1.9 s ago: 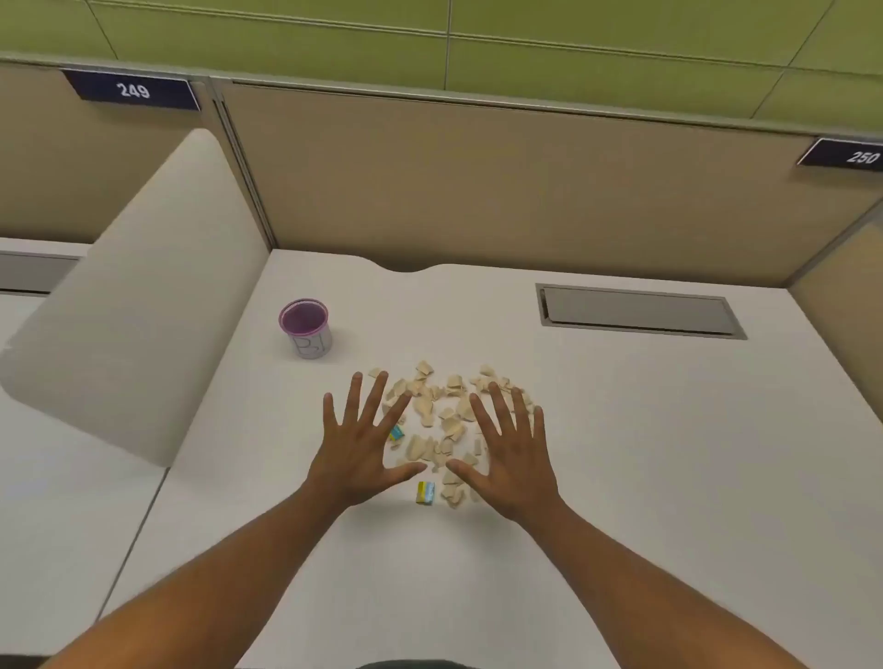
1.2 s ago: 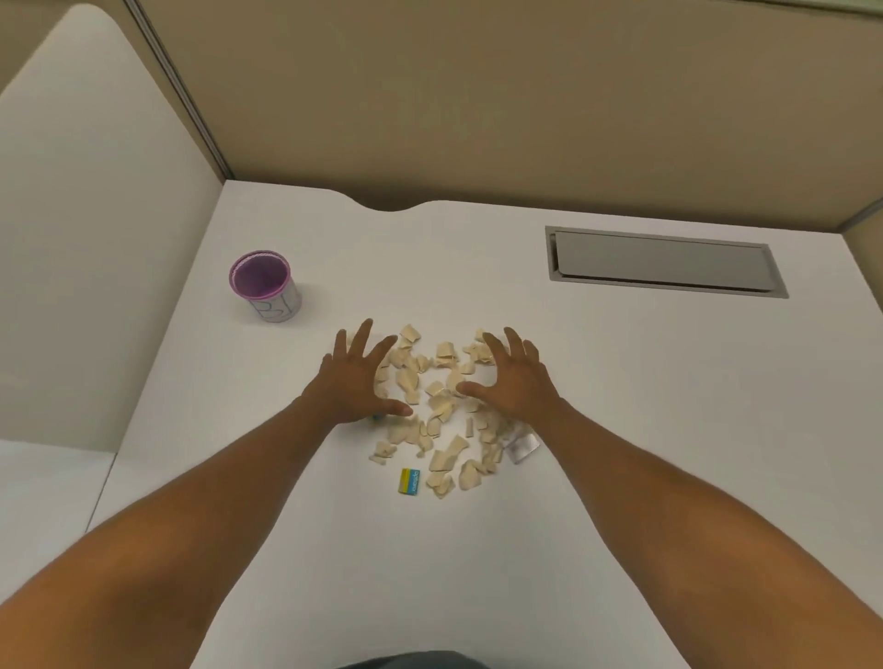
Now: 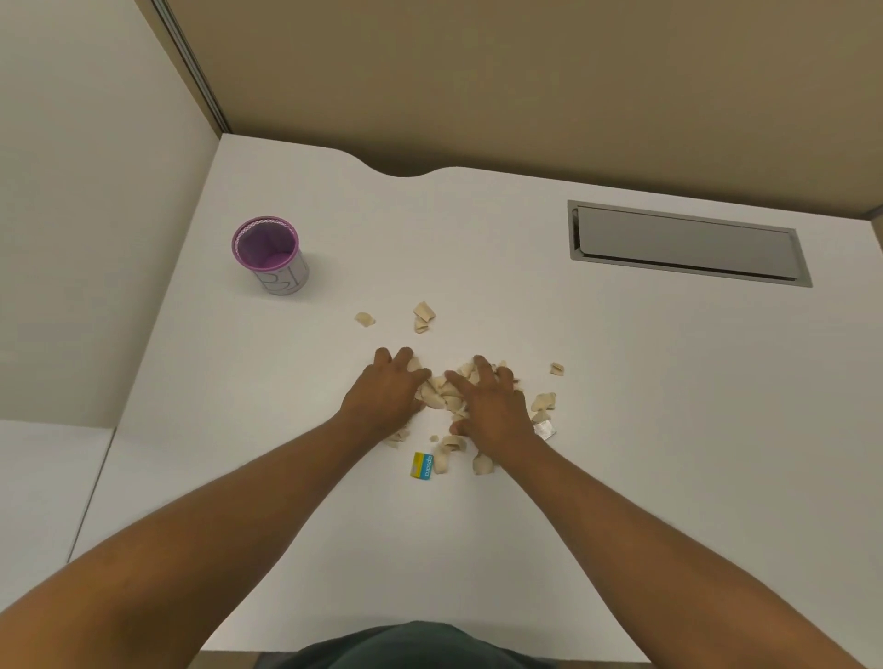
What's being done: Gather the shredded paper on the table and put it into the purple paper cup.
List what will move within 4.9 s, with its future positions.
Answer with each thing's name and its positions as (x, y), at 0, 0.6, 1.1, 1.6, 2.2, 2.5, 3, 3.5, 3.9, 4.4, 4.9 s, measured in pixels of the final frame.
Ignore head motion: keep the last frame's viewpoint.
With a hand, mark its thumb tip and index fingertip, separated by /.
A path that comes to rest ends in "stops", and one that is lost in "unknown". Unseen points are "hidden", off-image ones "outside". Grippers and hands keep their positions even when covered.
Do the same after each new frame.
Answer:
beige shredded paper scraps: (443, 396) (438, 414) (435, 417) (443, 415) (454, 404) (331, 275) (257, 240) (260, 247) (453, 422) (439, 423) (452, 414)
left hand: (420, 400)/(425, 370) (387, 371)/(398, 357) (273, 240)/(270, 232) (279, 246)/(272, 239) (321, 361)/(317, 339) (341, 401)/(319, 344) stops
right hand: (454, 426)/(452, 371) (473, 398)/(459, 389) (472, 399)/(455, 389) (471, 398)/(454, 383) (459, 368)/(447, 361) (340, 275)/(330, 284) (271, 250)/(268, 246) (262, 234)/(251, 216) (370, 306)/(372, 280) (432, 391)/(421, 371) (476, 399)/(497, 367)

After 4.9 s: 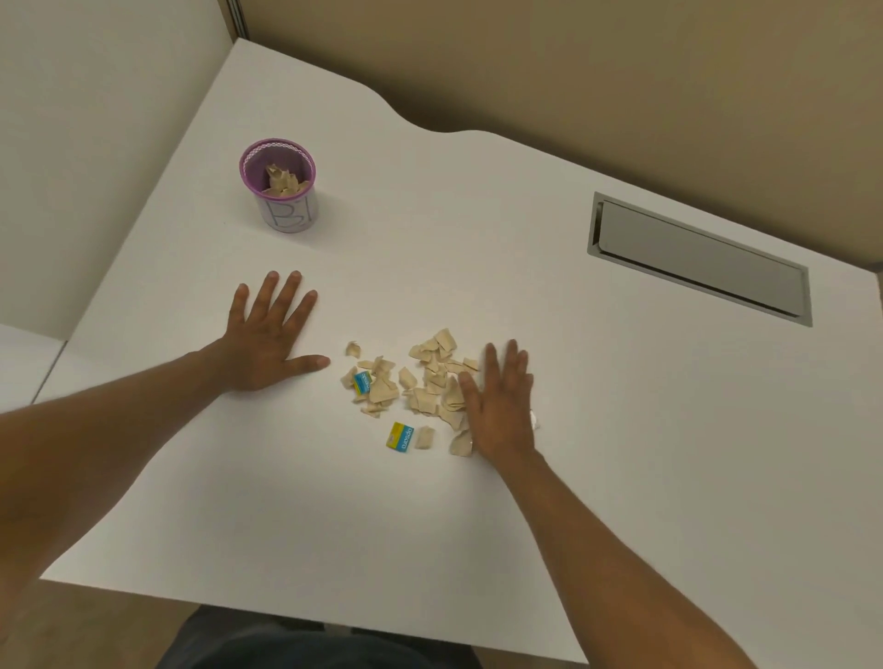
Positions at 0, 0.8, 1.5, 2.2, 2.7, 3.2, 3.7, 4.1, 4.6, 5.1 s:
beige shredded paper scraps: (439, 389) (416, 381) (313, 170) (263, 169) (460, 415) (442, 385) (434, 381) (420, 368) (348, 224) (297, 175)
left hand: (327, 355)/(311, 291) (322, 353)/(311, 289) (326, 354)/(310, 289) (324, 352)/(308, 287) (333, 351)/(307, 287) (405, 410)/(436, 356) (402, 376)/(426, 365) (389, 363)/(401, 367) (330, 234)/(331, 220) (293, 173)/(277, 168)
right hand: (468, 377)/(495, 349) (437, 385)/(420, 369) (312, 177)/(304, 167) (287, 173)/(272, 147) (473, 466)/(479, 394) (468, 397)/(476, 344) (434, 401)/(438, 366) (452, 391)/(444, 386) stops

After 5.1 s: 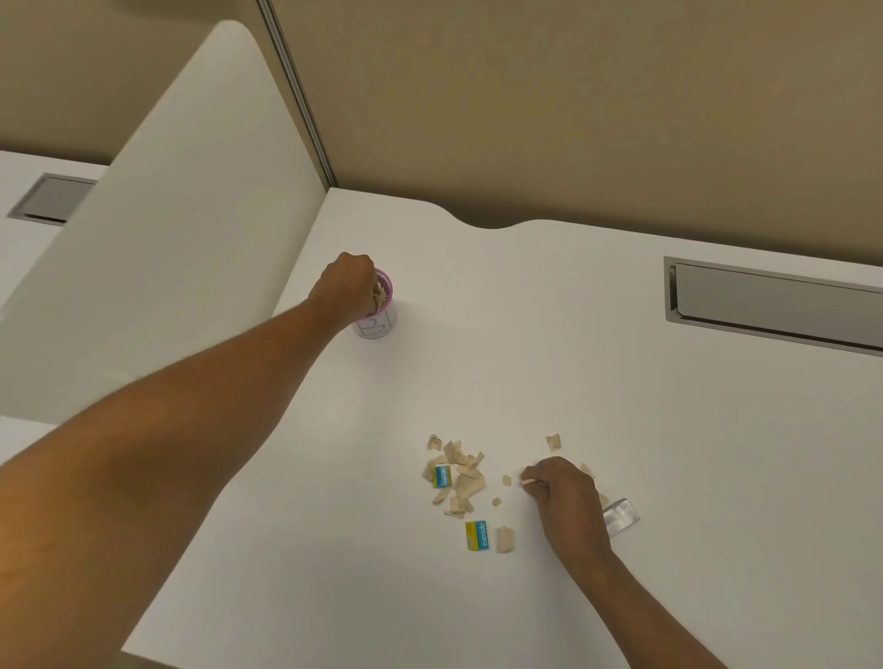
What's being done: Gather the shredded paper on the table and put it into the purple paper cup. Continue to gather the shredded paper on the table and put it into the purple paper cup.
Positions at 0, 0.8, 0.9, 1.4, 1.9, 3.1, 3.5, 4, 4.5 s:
beige shredded paper scraps: (378, 291) (378, 297) (378, 297) (509, 459) (372, 294) (461, 479) (445, 478) (451, 471) (468, 441)
small blue and yellow wrapper: (441, 476) (441, 476) (441, 476) (441, 476) (441, 476) (441, 476) (441, 476) (441, 476) (451, 429)
left hand: (374, 292)/(361, 290) (366, 307)/(374, 291) (364, 302)/(376, 287) (394, 406)/(392, 388) (401, 442)/(394, 393) (399, 440)/(395, 393) stops
right hand: (534, 484)/(526, 479) (533, 485)/(526, 478) (532, 487)/(526, 480) (503, 458)/(496, 452) (368, 293)/(362, 287) (494, 388)/(489, 371) (428, 523)/(421, 454) (463, 482)/(445, 458) (449, 436)/(447, 418)

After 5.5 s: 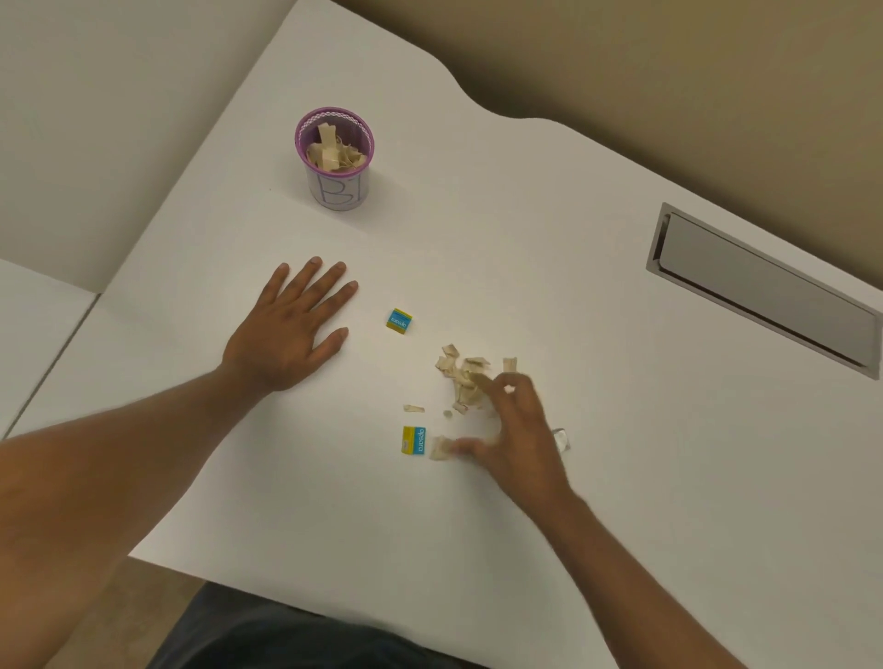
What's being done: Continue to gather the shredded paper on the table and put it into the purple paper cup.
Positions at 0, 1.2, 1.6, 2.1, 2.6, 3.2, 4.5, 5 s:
beige shredded paper scraps: (466, 379) (464, 379) (441, 377) (457, 385) (459, 379) (420, 249) (509, 426) (509, 426)
right hand: (451, 443)/(473, 377) (465, 377)/(502, 336) (424, 390)/(444, 339) (434, 427)/(455, 343) (466, 411)/(446, 390) (400, 219)/(395, 220) (445, 193)/(427, 180) (542, 455)/(529, 440)

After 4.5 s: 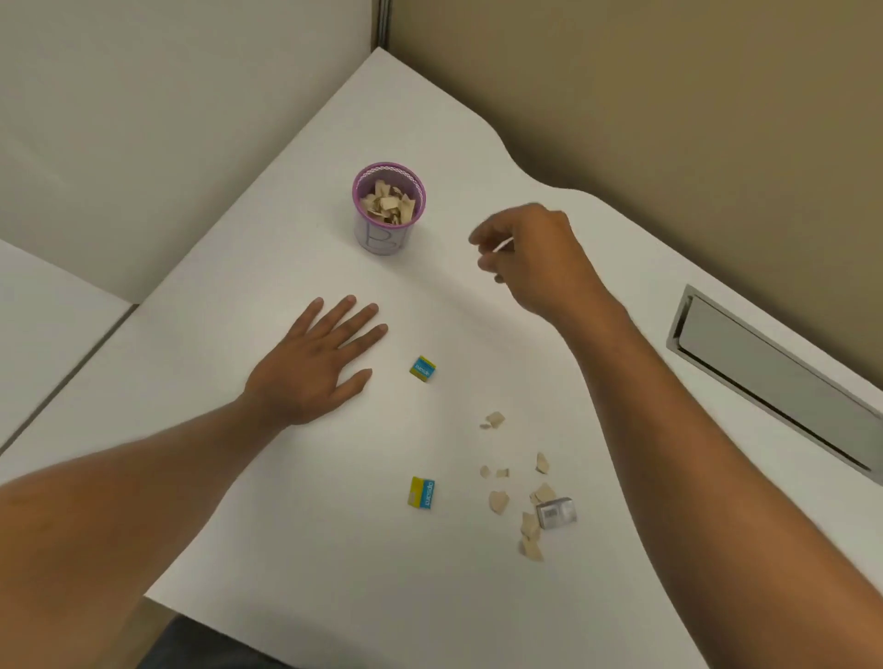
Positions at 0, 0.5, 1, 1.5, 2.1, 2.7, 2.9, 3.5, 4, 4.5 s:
beige shredded paper scraps: (513, 490) (513, 490) (513, 490) (511, 475) (500, 441) (489, 409) (481, 412) (477, 411) (473, 275) (485, 427)
right hand: (492, 260)/(477, 245) (550, 528)/(538, 510) (523, 555)/(556, 530) (486, 494)/(551, 458) (478, 431)/(483, 401) (473, 440)/(508, 400) (454, 442)/(506, 382) (486, 427)/(475, 416) (473, 269)/(475, 254) (387, 202)/(376, 206)

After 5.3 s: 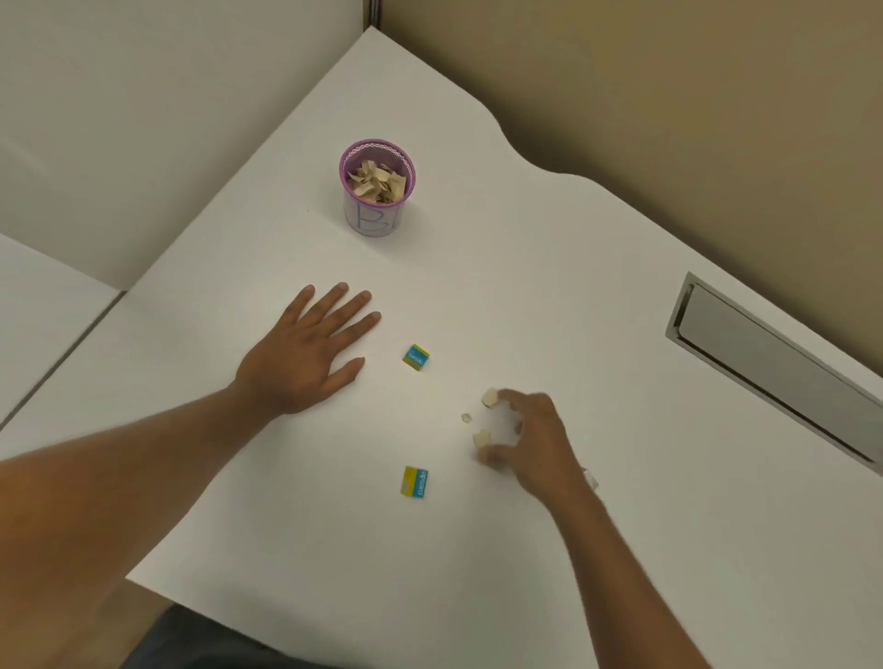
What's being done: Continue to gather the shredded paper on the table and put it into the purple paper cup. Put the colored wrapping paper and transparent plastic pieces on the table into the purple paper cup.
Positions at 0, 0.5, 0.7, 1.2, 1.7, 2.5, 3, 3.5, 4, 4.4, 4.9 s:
beige shredded paper scraps: (481, 419) (481, 405) (478, 391) (467, 356) (357, 178) (377, 183) stops
small blue and yellow wrapper: (415, 357) (415, 357) (415, 357) (415, 357) (415, 357) (415, 357) (392, 269) (366, 170) hidden hidden hidden
yellow and blue wrapper: (414, 481) (414, 481) (414, 481) (414, 481) (414, 481) (414, 481) (419, 482) (415, 467) (412, 179) (377, 169) (391, 166)
left hand: (361, 353)/(375, 305) (361, 354)/(375, 305) (361, 352)/(375, 304) (359, 353)/(374, 305) (359, 353)/(373, 304) (360, 361)/(369, 315) (410, 373)/(430, 360) (383, 180)/(378, 173) (350, 253)/(348, 229) (361, 368)/(374, 321) (359, 372)/(372, 319)
right hand: (480, 455)/(492, 401) (462, 418)/(487, 377) (466, 420)/(461, 407) (462, 344)/(466, 330) (371, 180)/(362, 170) (410, 462)/(435, 440) (425, 490)/(421, 466) (404, 474)/(413, 473) (397, 178)/(408, 176) (386, 165)/(383, 166) (559, 454)/(591, 441)

